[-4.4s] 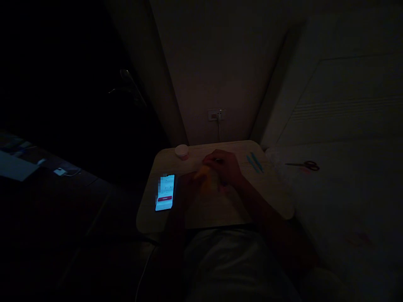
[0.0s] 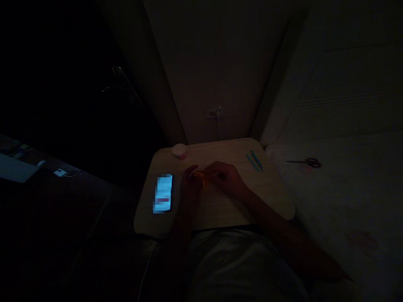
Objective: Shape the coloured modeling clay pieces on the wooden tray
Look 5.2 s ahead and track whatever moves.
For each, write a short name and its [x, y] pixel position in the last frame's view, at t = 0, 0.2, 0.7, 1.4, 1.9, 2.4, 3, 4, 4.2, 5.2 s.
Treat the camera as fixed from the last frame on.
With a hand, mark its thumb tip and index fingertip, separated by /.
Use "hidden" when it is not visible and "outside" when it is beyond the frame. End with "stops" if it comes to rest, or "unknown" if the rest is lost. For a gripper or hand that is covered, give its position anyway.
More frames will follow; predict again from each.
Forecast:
orange modeling clay: [200, 176] [205, 180] [203, 177] [210, 178] [206, 178] [210, 179] [205, 175] [214, 177] [214, 175] [211, 183]
left hand: [203, 174]/[198, 169] [204, 175]/[199, 176] [197, 172]/[200, 174] [209, 178]/[208, 176] [205, 179]/[200, 182] [208, 183]/[205, 183] [209, 178]/[206, 171] [213, 184]/[207, 179] [206, 178]/[202, 177] [216, 188]/[209, 178]
right hand: [207, 176]/[204, 176] [200, 192]/[201, 177] [206, 179]/[208, 179] [211, 180]/[215, 161] [204, 183]/[207, 177] [210, 179]/[213, 180] [212, 180]/[210, 170] [216, 175]/[219, 178] [213, 179]/[221, 182] [213, 188]/[214, 182]

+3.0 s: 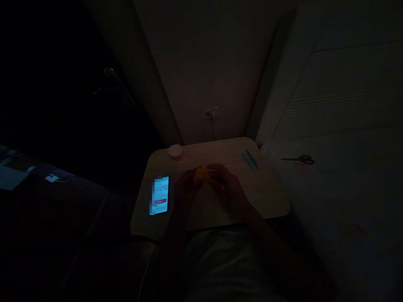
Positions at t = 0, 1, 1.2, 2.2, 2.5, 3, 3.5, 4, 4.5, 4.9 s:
orange modeling clay: [201, 174] [210, 177] [210, 175] [207, 183] [205, 183] [204, 177] [203, 176] [205, 180] [210, 178] [208, 181]
left hand: [206, 178]/[202, 171] [209, 183]/[203, 179] [203, 178]/[199, 177] [212, 188]/[205, 178] [209, 185]/[201, 182] [203, 178]/[196, 175] [208, 179]/[201, 168] [205, 179]/[200, 176] [213, 183]/[206, 171] [213, 182]/[207, 176]
right hand: [209, 179]/[206, 170] [212, 175]/[215, 177] [209, 178]/[217, 181] [210, 188]/[210, 182] [206, 187]/[212, 186] [207, 183]/[210, 177] [213, 183]/[206, 169] [205, 187]/[205, 174] [217, 181]/[211, 176] [215, 185]/[211, 175]

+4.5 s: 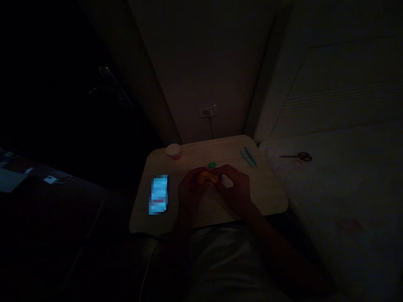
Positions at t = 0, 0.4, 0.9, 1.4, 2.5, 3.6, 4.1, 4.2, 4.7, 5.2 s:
left hand: [210, 181]/[204, 170] [211, 180]/[204, 174] [205, 182]/[205, 178] [204, 184]/[206, 181] [206, 184]/[204, 181] [205, 178]/[201, 176] [208, 174]/[206, 172] [208, 175]/[207, 173] [207, 179]/[197, 185] [206, 176]/[205, 173]
right hand: [214, 179]/[208, 174] [212, 183]/[208, 173] [217, 178]/[214, 177] [218, 179]/[215, 181] [231, 170]/[230, 184] [220, 152]/[228, 133] [208, 178]/[204, 166] [207, 179]/[205, 170] [207, 178]/[208, 178] [213, 176]/[209, 174]

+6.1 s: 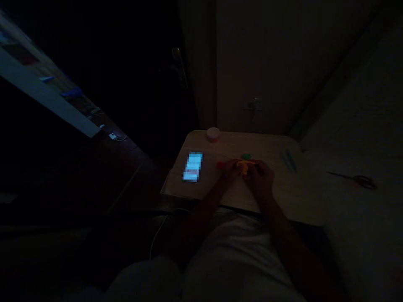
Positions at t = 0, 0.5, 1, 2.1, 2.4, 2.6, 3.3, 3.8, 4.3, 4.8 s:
left hand: [246, 165]/[242, 166] [247, 169]/[244, 166] [248, 172]/[244, 174] [247, 177]/[242, 170] [248, 175]/[248, 164] [250, 176]/[247, 166] [245, 168]/[242, 164] [240, 165]/[234, 170] [243, 166]/[243, 166] [246, 170]/[242, 162]
right hand: [248, 164]/[247, 163] [249, 165]/[247, 162] [248, 168]/[247, 167] [242, 173]/[245, 168] [249, 169]/[246, 167] [251, 168]/[247, 168] [244, 170]/[246, 166] [240, 173]/[242, 169] [253, 167]/[246, 168] [244, 174]/[246, 156]

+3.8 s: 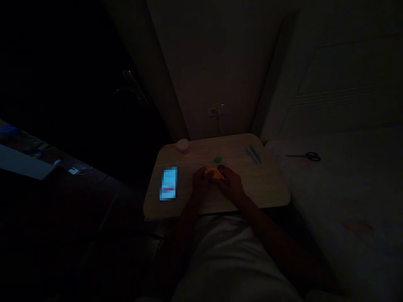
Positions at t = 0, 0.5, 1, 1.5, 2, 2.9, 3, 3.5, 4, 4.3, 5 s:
orange modeling clay: [214, 174] [221, 171] [218, 171] [219, 171] [221, 166] [221, 171] [221, 171] [220, 171] [217, 175] [217, 177] [217, 169]
left hand: [214, 171]/[210, 176] [215, 171]/[217, 171] [219, 174]/[216, 167] [216, 172]/[216, 176] [222, 176]/[216, 165] [220, 172]/[218, 168] [220, 172]/[218, 169] [218, 175]/[216, 167] [218, 173]/[219, 175] [218, 172]/[217, 179] [211, 167]/[208, 167]
right hand: [215, 178]/[216, 174] [225, 169]/[220, 172] [218, 178]/[216, 162] [218, 174]/[217, 175] [226, 167]/[224, 158] [221, 172]/[219, 171] [221, 172]/[220, 173] [218, 173]/[219, 170] [219, 174]/[214, 176] [219, 174]/[217, 180] [224, 171]/[222, 170]

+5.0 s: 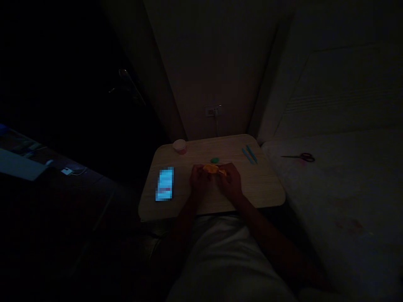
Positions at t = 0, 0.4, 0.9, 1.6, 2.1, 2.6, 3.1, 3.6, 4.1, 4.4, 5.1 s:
left hand: [207, 168]/[205, 168] [207, 169]/[211, 168] [212, 171]/[212, 175] [215, 172]/[215, 172] [213, 174]/[211, 178] [213, 171]/[213, 175] [215, 174]/[214, 173] [213, 171]/[212, 177] [215, 178]/[214, 168] [216, 175]/[212, 168] [215, 175]/[213, 175]
right hand: [221, 172]/[218, 171] [216, 175]/[217, 169] [210, 179]/[209, 170] [218, 175]/[216, 171] [214, 174]/[212, 174] [220, 170]/[218, 167] [219, 171]/[216, 168] [213, 176]/[214, 166] [224, 169]/[222, 161] [220, 171]/[216, 165] [210, 182]/[207, 173]

